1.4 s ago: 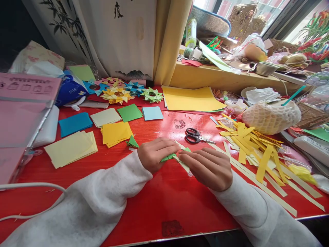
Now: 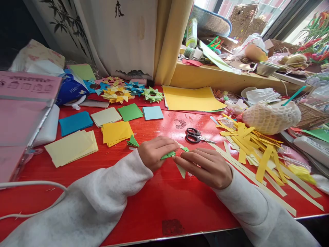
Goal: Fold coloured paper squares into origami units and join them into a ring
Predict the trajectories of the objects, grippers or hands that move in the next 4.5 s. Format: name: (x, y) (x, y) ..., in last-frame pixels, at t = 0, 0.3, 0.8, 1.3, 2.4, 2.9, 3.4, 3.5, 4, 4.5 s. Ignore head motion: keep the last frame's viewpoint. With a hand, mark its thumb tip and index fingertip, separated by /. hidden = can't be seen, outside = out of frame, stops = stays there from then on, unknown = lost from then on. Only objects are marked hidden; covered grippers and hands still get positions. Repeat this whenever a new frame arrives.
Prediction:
green and cream origami ring: (173, 156) (173, 156) (181, 146) (175, 158) (174, 162) (174, 165) (173, 163) (172, 163) (171, 161) (172, 158)
green folded origami unit: (133, 141) (133, 141) (133, 141) (133, 141) (133, 141) (133, 141) (133, 141) (129, 142) (165, 95) (179, 134)
left hand: (175, 153)/(182, 149) (174, 152)/(183, 147) (174, 148)/(179, 143) (172, 141)/(170, 137) (172, 143)/(172, 145) (176, 147)/(171, 153) unknown
right hand: (185, 162)/(178, 161) (184, 161)/(178, 159) (191, 150)/(185, 148) (184, 143)/(179, 155) (180, 142)/(174, 156) (182, 140)/(179, 152) (133, 145)/(138, 140) (131, 148)/(134, 142) (162, 92)/(158, 91) (181, 134)/(176, 125)

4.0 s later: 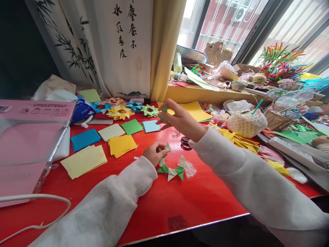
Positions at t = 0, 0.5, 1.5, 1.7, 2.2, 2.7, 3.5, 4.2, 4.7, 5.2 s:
green and cream origami ring: (171, 165) (172, 162) (172, 159) (172, 159) (172, 158) (171, 157) (170, 156) (170, 156) (170, 157) (172, 159)
green folded origami unit: (163, 114) (176, 142) (177, 145) (176, 145) (176, 144) (175, 145) (175, 144) (175, 144) (177, 146) (181, 146)
left hand: (170, 150)/(168, 149) (171, 146)/(167, 147) (170, 145)/(167, 144) (171, 145)/(168, 145) (169, 145)/(168, 144) (168, 144)/(167, 143) (168, 143)/(167, 142) (169, 144)/(168, 142) stops
right hand: (161, 113)/(158, 112) (177, 141)/(173, 135) (179, 146)/(176, 145) (180, 146)/(176, 145) (181, 145)/(176, 143) (182, 149)/(175, 144) (181, 147)/(175, 143) (182, 147)/(175, 144) (181, 148)/(176, 144) (178, 149)/(178, 144)

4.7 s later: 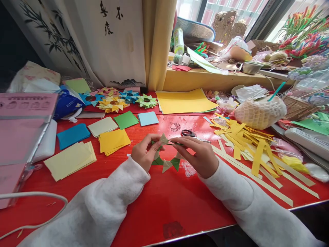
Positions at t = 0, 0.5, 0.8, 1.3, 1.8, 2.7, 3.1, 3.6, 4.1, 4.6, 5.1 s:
green folded origami unit: (174, 143) (178, 143) (180, 143) (181, 143) (181, 144) (173, 144) (175, 144) (174, 144) (181, 140) (178, 141) (179, 144)
right hand: (178, 146)/(172, 141) (175, 146)/(175, 140) (177, 145)/(176, 142) (176, 145)/(175, 143) (176, 146)/(175, 144) (179, 143)/(173, 142) (178, 146)/(174, 145) (176, 151)/(177, 152) (181, 142)/(181, 143) (178, 142)/(175, 140) (179, 147)/(175, 144)

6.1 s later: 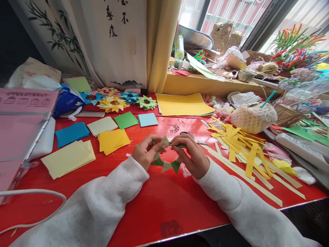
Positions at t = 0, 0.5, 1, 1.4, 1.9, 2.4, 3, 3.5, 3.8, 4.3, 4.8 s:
green and cream origami ring: (166, 156) (166, 156) (165, 157) (165, 158) (167, 161) (169, 160) (167, 160) (164, 147) (170, 144) (172, 148) (171, 149)
green folded origami unit: (176, 145) (176, 146) (178, 145) (176, 145) (177, 149) (179, 144) (176, 146) (165, 134) (167, 130) (165, 144) (167, 145)
left hand: (164, 143)/(164, 141) (165, 142)/(164, 141) (165, 143)/(165, 142) (165, 144)/(165, 142) (167, 146)/(167, 144) (168, 146)/(167, 142) (170, 146)/(166, 142) (159, 137)/(158, 134) (163, 138)/(159, 136) (167, 147)/(168, 144) (168, 149)/(169, 146)
right hand: (177, 149)/(173, 146) (177, 149)/(173, 146) (177, 148)/(174, 142) (179, 145)/(175, 141) (182, 146)/(179, 148) (176, 145)/(176, 141) (174, 146)/(173, 148) (174, 143)/(175, 134) (181, 139)/(181, 134) (182, 146)/(177, 143) (181, 147)/(175, 146)

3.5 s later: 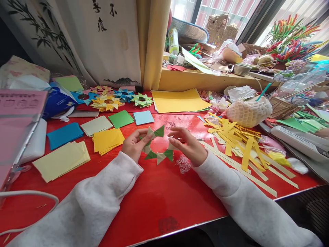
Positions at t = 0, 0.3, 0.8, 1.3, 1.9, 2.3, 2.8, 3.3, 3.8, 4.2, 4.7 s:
green and cream origami ring: (159, 145) (165, 141) (167, 146) (166, 146) (165, 147) (165, 147) (165, 148) (165, 149) (165, 152) (165, 157) (165, 162)
green folded origami unit: (159, 132) (161, 128) (160, 141) (161, 143) (160, 142) (160, 142) (161, 143) (161, 145) (161, 142) (160, 145) (160, 147)
left hand: (153, 135)/(153, 132) (157, 136)/(153, 134) (162, 145)/(163, 142) (163, 146)/(164, 144) (163, 146)/(164, 144) (163, 145)/(164, 144) (163, 147)/(165, 145) (161, 148)/(166, 145) (164, 146)/(165, 147) (164, 146)/(166, 152) (164, 146)/(164, 155)
right hand: (169, 141)/(170, 131) (175, 136)/(176, 131) (177, 143)/(171, 140) (176, 144)/(170, 143) (176, 146)/(169, 145) (177, 147)/(168, 146) (177, 148)/(169, 145) (178, 148)/(168, 148) (173, 145)/(169, 137) (170, 146)/(166, 138) (166, 149)/(167, 150)

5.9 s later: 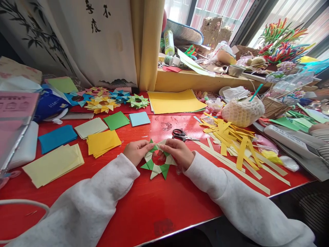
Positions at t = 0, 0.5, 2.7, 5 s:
right hand: (161, 146)/(163, 150) (163, 146)/(162, 144) (165, 158)/(169, 168) (167, 158)/(169, 167)

